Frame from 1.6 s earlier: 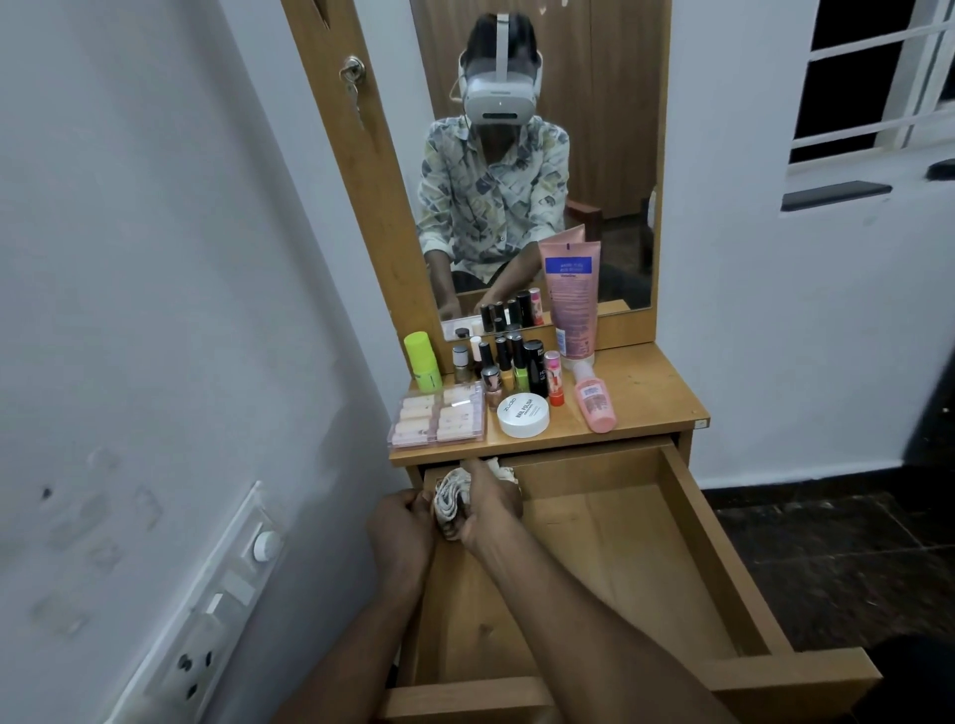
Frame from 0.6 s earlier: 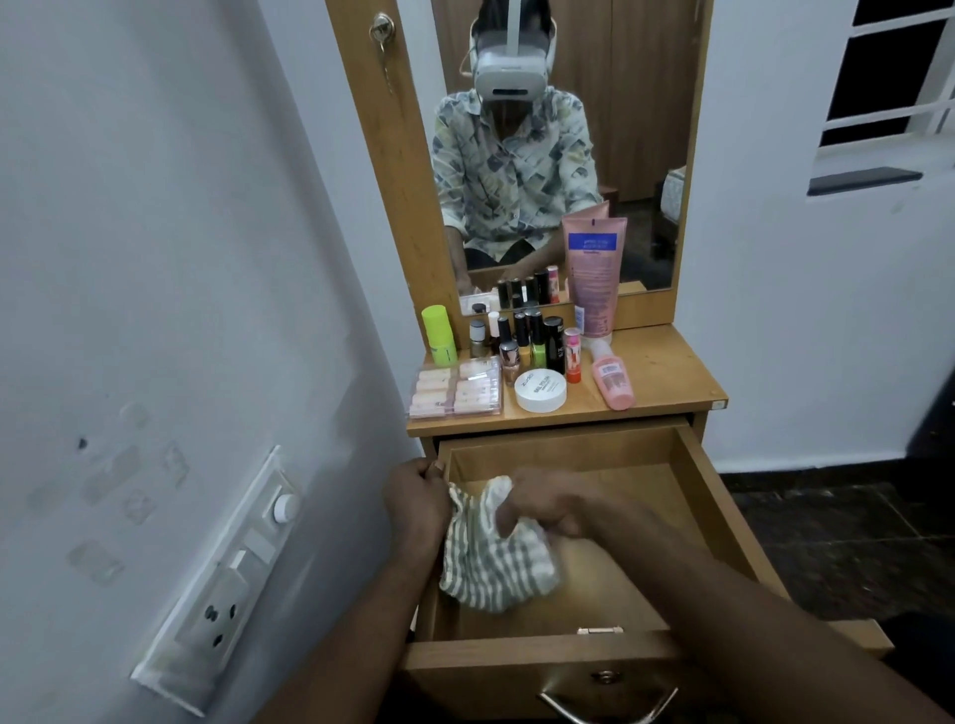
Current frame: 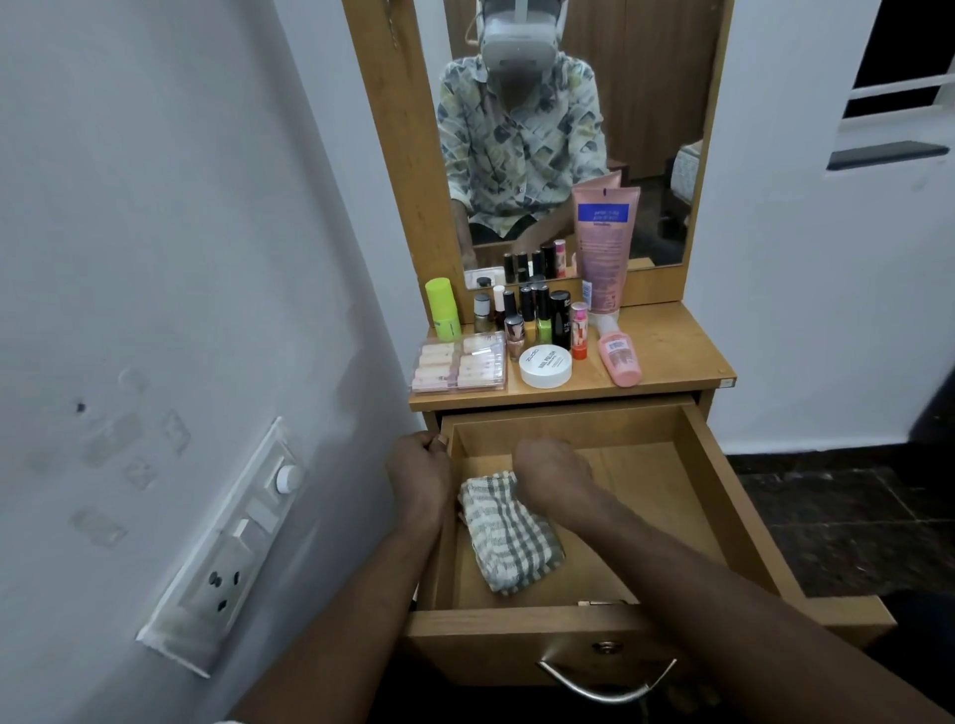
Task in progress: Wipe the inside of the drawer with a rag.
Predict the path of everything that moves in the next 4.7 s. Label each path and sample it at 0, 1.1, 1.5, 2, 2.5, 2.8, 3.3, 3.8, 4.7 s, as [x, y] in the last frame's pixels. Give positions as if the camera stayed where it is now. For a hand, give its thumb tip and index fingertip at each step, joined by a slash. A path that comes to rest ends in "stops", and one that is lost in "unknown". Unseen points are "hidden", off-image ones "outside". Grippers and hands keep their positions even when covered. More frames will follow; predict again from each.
checked green and white rag: [507, 533] [455, 542] [464, 491] [460, 560] [475, 582] [482, 564] [497, 586] [525, 577] [671, 574]
left hand: [436, 439]/[449, 460] [434, 436]/[449, 454] [434, 437]/[448, 451] [437, 436]/[454, 453] [440, 434]/[448, 445] [441, 434]/[447, 445] [437, 437]/[440, 440] [443, 435]/[440, 442] [449, 439]/[440, 426]
right hand: [510, 486]/[515, 483] [465, 547]/[444, 542] [463, 507]/[448, 493] [462, 575]/[455, 566] [492, 603]/[483, 580] [491, 551]/[493, 560] [492, 584]/[496, 590] [543, 574]/[527, 575] [672, 588]/[665, 588]

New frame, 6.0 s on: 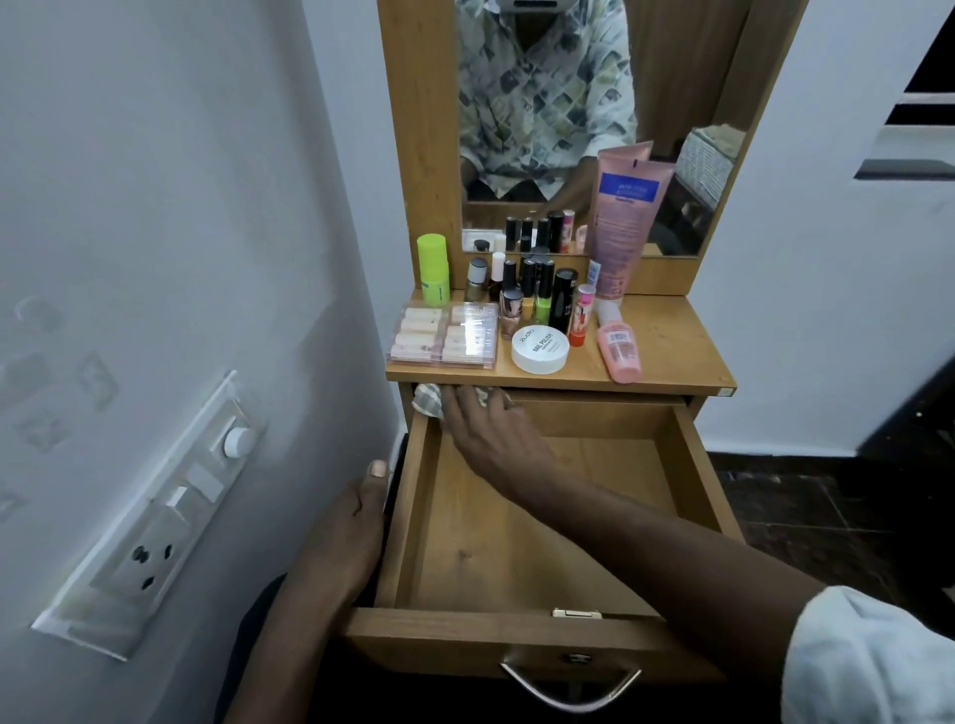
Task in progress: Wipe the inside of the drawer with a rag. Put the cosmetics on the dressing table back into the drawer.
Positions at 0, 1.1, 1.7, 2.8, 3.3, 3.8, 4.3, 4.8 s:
checked green and white rag: [436, 400] [687, 461] [731, 604] [729, 602] [688, 326] [652, 315] [676, 313] [676, 313]
small pink bottle: [618, 346] [618, 346] [618, 346] [618, 346] [618, 346] [618, 346] [612, 336] [644, 354]
left hand: [379, 450]/[403, 487] [389, 461]/[407, 492] [393, 459]/[402, 493] [379, 443]/[373, 481] [436, 465]/[389, 441] [440, 473]/[404, 462] [439, 472]/[412, 471] [448, 440]/[439, 432]
right hand: [473, 436]/[453, 381] [692, 498]/[703, 488] [749, 580]/[710, 575] [780, 577]/[721, 579] [693, 324]/[699, 321] [660, 315]/[660, 332] [603, 352]/[629, 325] [659, 381]/[674, 380]

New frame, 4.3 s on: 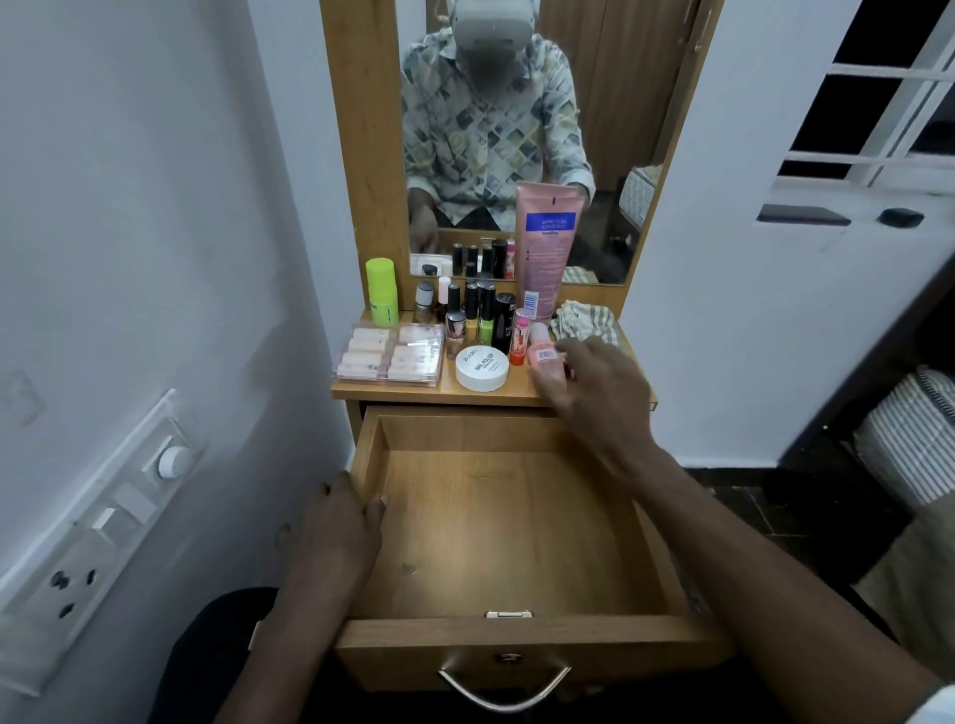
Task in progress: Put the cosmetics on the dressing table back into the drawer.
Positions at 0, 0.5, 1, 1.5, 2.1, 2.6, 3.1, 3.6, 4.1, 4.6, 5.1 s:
small pink bottle: [545, 357] [570, 373] [492, 543] [496, 573] [496, 568] [496, 568] [496, 568] [496, 568] [524, 564] [551, 568] [549, 571]
large pink lotion tube: [545, 252] [545, 252] [545, 252] [545, 252] [545, 252] [547, 261] [599, 453] [608, 537] [608, 551] stops
left hand: [380, 489]/[354, 489] [388, 456]/[380, 449] [498, 526]/[495, 485] [504, 554]/[492, 496] [469, 488]/[468, 473] [445, 494]/[456, 476] [472, 503]/[470, 488] [480, 511]/[476, 490] [525, 554]/[512, 505] [542, 566]/[543, 499] [537, 544]/[539, 496]
right hand: [536, 371]/[559, 347] [582, 397]/[596, 396] [566, 504]/[575, 507] [550, 539]/[558, 525] [580, 261]/[605, 232] [583, 218]/[568, 212] [606, 364]/[585, 355] [533, 449]/[557, 445] [573, 483]/[572, 492] [568, 518]/[571, 503] [561, 525]/[565, 517]

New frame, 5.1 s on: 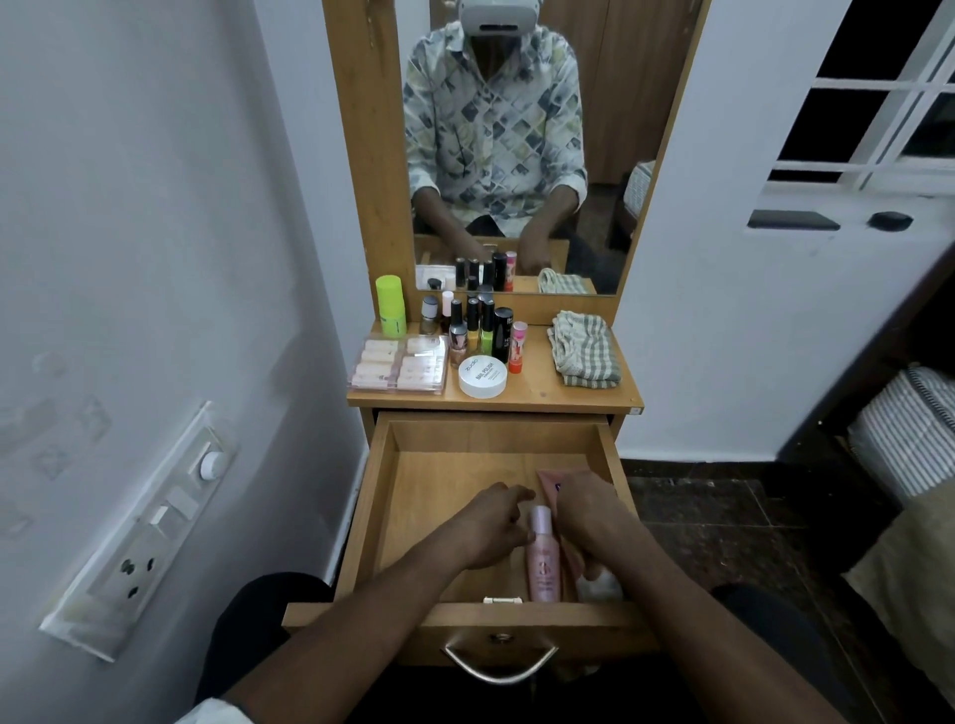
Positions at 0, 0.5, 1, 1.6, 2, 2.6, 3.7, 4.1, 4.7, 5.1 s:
round white jar: [482, 376] [482, 376] [477, 439] [494, 573] [501, 575] stops
clear box of pale pink cosmetics: [398, 364] [398, 364] [398, 364] [398, 364] [398, 364] [401, 359] [452, 489] [441, 511] [430, 543] [429, 550]
left hand: [531, 531]/[534, 488] [455, 454]/[458, 450] [445, 414]/[468, 427] [492, 547]/[489, 539] [486, 538]/[487, 535] [360, 354]/[335, 376] [424, 442]/[427, 408] [426, 475]/[438, 471] [426, 477]/[433, 468] [427, 513]/[439, 484]
right hand: [554, 514]/[558, 507] [485, 411]/[482, 357] [499, 468]/[484, 433] [553, 506]/[559, 501] [548, 514]/[558, 505] [544, 494]/[552, 482] [481, 474]/[481, 456] [458, 476]/[477, 456] [443, 500]/[432, 496] [488, 482]/[473, 467]

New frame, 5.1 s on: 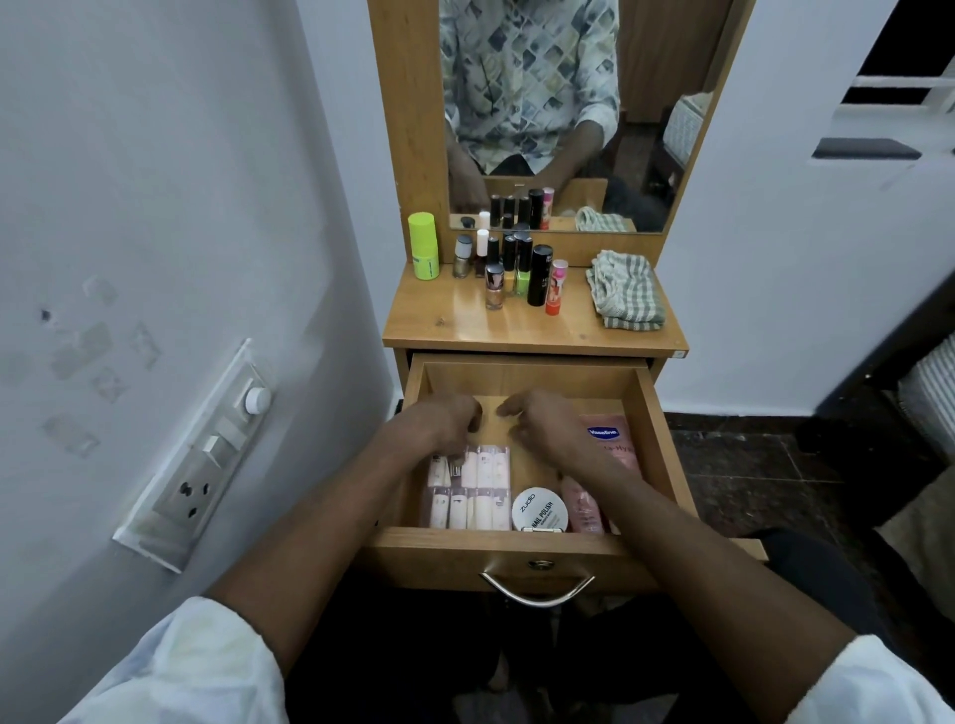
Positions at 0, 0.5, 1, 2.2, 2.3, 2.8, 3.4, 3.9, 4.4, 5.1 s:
pink and orange lip balm: [557, 287] [557, 287] [557, 287] [557, 287] [557, 287] [557, 287] [556, 291] [510, 467] [509, 511] [510, 508]
left hand: [465, 455]/[475, 428] [507, 495]/[498, 446] [486, 488]/[491, 441] [530, 520]/[544, 465] [532, 520]/[544, 461] [509, 462]/[510, 437] [489, 423]/[496, 415] [480, 443]/[493, 441] [482, 443]/[493, 443] [501, 463]/[499, 450]
right hand: [526, 426]/[509, 412] [619, 479]/[610, 465] [603, 491]/[593, 450] [579, 476]/[558, 450] [578, 477]/[558, 451] [574, 426]/[562, 411] [553, 260]/[561, 254] [511, 439]/[518, 436] [503, 487]/[510, 481] [624, 510]/[606, 473]

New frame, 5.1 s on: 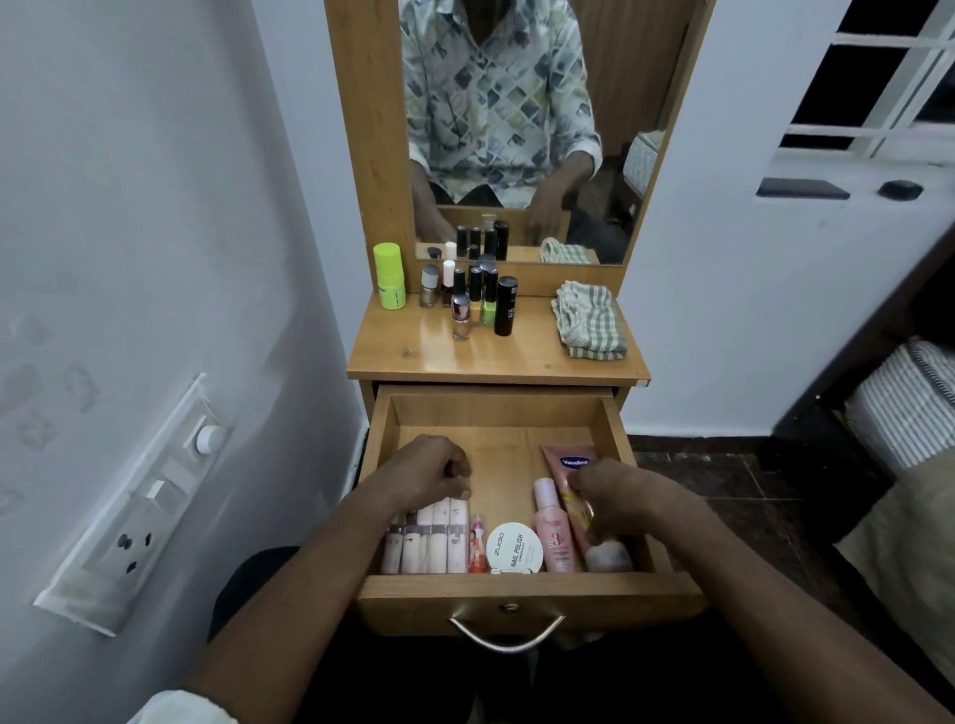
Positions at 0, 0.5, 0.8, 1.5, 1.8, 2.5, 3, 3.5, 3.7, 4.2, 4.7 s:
black lipstick tube: [506, 306] [506, 306] [504, 299] [477, 391] [455, 416] [425, 408] [422, 400] [420, 392] hidden hidden hidden
rose nail polish with silver cap: [461, 316] [461, 316] [459, 313] [434, 417] hidden hidden hidden hidden hidden hidden hidden
green nail polish with black cap: [489, 306] [489, 306] [489, 306] [489, 306] [489, 306] [489, 306] [489, 306] [489, 306] [488, 305] [496, 398] [459, 439]
orange nail polish with black cap: [475, 303] [475, 303] [475, 303] [475, 303] [475, 303] [475, 303] [475, 303] [475, 303] [473, 304] [476, 389] hidden
left hand: [467, 493]/[465, 479] [448, 356]/[440, 343] [488, 330]/[458, 305] [442, 417]/[440, 417] [419, 407]/[429, 403] [411, 411]/[411, 399] [420, 380]/[410, 378] [416, 397]/[411, 380] [426, 383]/[419, 381] [485, 410]/[477, 365] [438, 422]/[440, 416]
right hand: [590, 538]/[572, 501] [530, 399]/[520, 385] [493, 316]/[508, 286] [472, 415]/[479, 406] [457, 440]/[454, 434] [442, 428]/[434, 432] [467, 374]/[459, 379] [471, 283]/[480, 252] [472, 286]/[474, 274] [470, 372]/[475, 361] [446, 416]/[448, 421]

